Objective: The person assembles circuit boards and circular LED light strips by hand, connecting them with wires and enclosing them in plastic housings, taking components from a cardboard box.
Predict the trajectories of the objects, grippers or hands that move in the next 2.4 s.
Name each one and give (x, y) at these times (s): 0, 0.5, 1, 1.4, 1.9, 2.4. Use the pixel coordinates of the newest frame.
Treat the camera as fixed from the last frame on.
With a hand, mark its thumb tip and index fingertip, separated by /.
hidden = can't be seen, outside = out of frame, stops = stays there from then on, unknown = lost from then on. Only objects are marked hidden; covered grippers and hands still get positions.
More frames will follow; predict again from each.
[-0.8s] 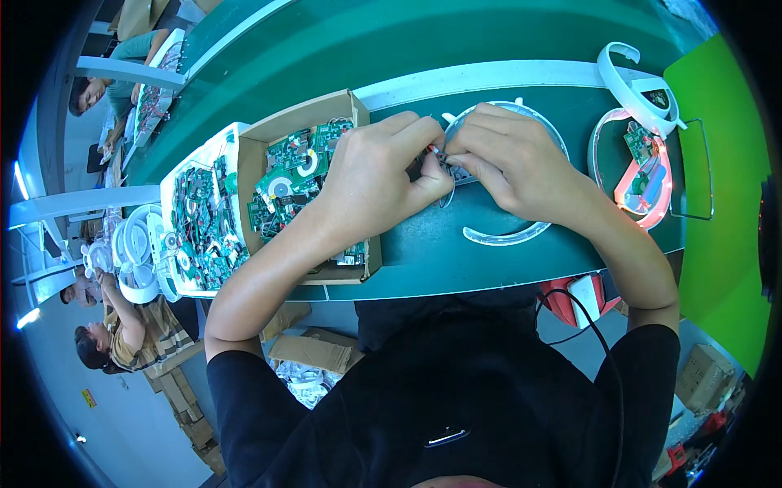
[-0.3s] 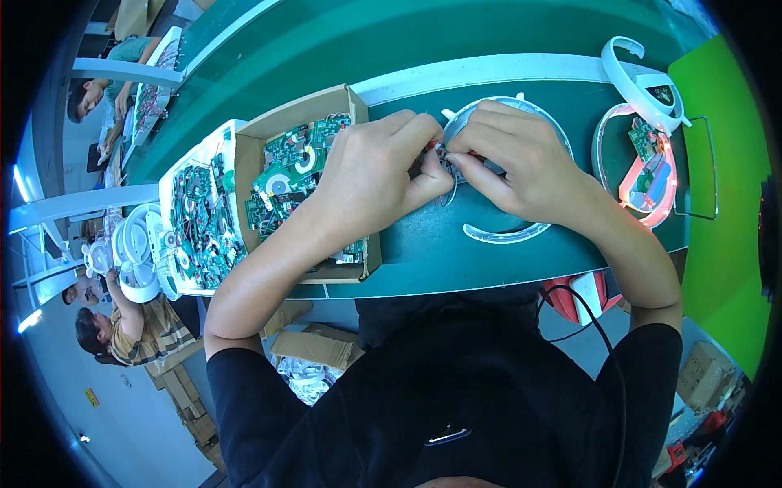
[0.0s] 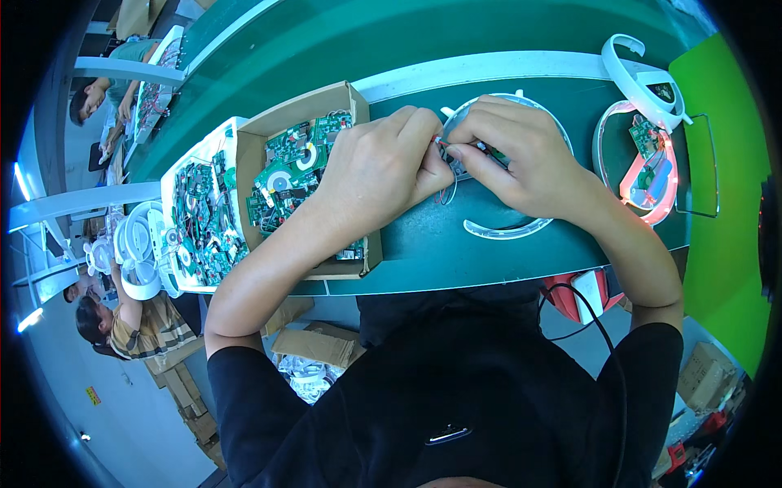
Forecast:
left hand: (430, 146)/(430, 134) (432, 148)/(430, 134) (425, 151)/(419, 145) (436, 152)/(425, 147) (433, 161)/(428, 153) (433, 158)/(419, 157)
right hand: (458, 153)/(469, 149) (460, 150)/(464, 146) (460, 156)/(461, 154) (460, 156)/(460, 156) (461, 162)/(467, 165) (453, 161)/(464, 160)

